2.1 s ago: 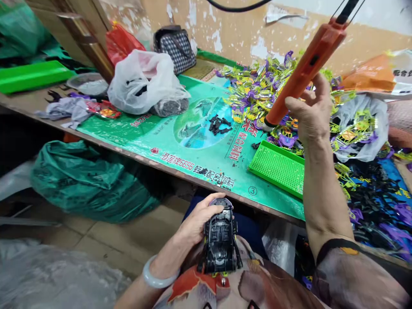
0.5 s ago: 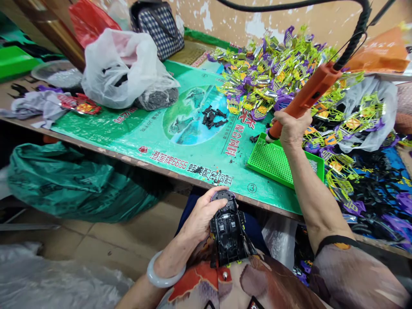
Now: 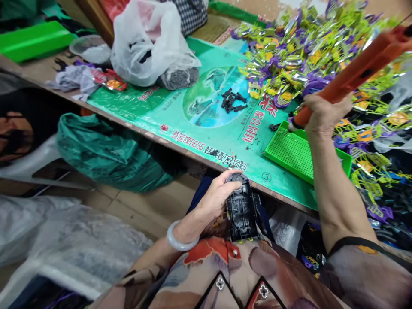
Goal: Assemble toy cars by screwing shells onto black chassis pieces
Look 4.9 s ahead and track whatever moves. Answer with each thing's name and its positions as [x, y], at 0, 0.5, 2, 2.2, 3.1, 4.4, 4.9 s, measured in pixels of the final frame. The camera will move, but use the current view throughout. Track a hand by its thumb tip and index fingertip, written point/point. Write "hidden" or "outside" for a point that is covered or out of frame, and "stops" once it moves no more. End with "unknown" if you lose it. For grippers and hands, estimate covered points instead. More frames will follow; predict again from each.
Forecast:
orange electric screwdriver: [348, 81] hidden [319, 143] [321, 142] [319, 144] [316, 149] [316, 149]
black toy car chassis: [242, 209] [241, 212] [244, 216] stops
left hand: [243, 185]/[242, 173] [241, 188]/[241, 175] [243, 191]/[244, 178] stops

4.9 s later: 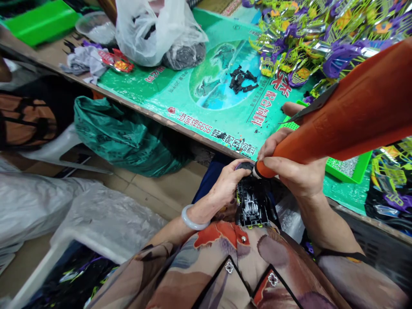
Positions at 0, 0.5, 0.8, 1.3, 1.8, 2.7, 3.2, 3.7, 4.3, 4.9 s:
orange electric screwdriver: [344, 114] [344, 115] [345, 115] [347, 116] [335, 136] outside [402, 40] [392, 45] [392, 44] [410, 38]
black toy car chassis: [253, 197] [253, 198] [253, 198] [252, 198] [252, 200] [250, 203] [253, 185] [254, 184] [254, 182] [252, 185]
left hand: [251, 173]/[253, 163] [252, 173]/[254, 163] [252, 173]/[253, 163] [252, 172]/[252, 163] [253, 176]/[254, 165] [243, 175]/[261, 181] [252, 154]/[268, 169] unknown
right hand: [262, 159]/[281, 114] [260, 160]/[273, 127] [261, 158]/[272, 131] [261, 157]/[274, 139] [255, 169]/[265, 154] [384, 67]/outside [346, 65]/[359, 61] [342, 65]/[356, 63] [340, 64]/[353, 64] [356, 58]/[379, 52]

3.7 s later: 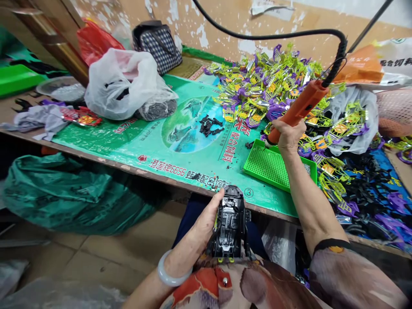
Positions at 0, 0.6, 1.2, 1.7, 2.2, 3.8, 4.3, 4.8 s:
orange electric screwdriver: [298, 110] [298, 109] [303, 110] [295, 169] [287, 164] [308, 106] [298, 106] [294, 108]
black toy car chassis: [231, 225] [231, 223] [230, 225] [232, 233] [229, 233] hidden [231, 233] [229, 232]
right hand: [276, 119]/[283, 118] [274, 119]/[282, 119] [280, 119]/[292, 115] [259, 187]/[273, 163] [253, 184]/[261, 157] [281, 117]/[290, 117] [275, 117]/[282, 117] [272, 118]/[279, 117]

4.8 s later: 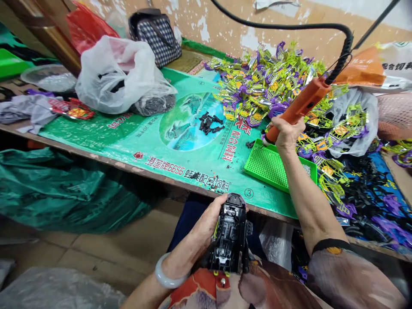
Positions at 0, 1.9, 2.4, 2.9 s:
orange electric screwdriver: [299, 107] [292, 159] [294, 159] [291, 157]
black toy car chassis: [230, 234] [230, 244] stops
left hand: [231, 192]/[245, 208] [229, 200]/[242, 210] stops
right hand: [275, 117]/[282, 116] [246, 197]/[253, 175] [243, 196]/[254, 165] [244, 192]/[253, 172]

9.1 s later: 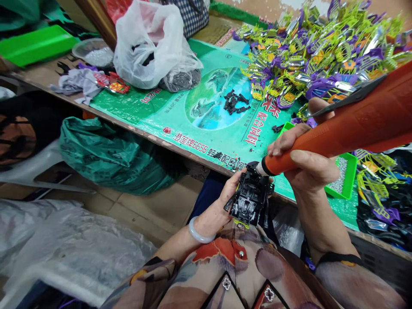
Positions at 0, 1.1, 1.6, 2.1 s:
orange electric screwdriver: [353, 124] [354, 117] [340, 128] hidden
left hand: [249, 168]/[257, 160] [249, 204]/[250, 176] [250, 207]/[255, 176] [248, 191]/[257, 180]
right hand: [293, 156]/[312, 105] [273, 162]/[285, 122] [261, 174]/[265, 150] unknown

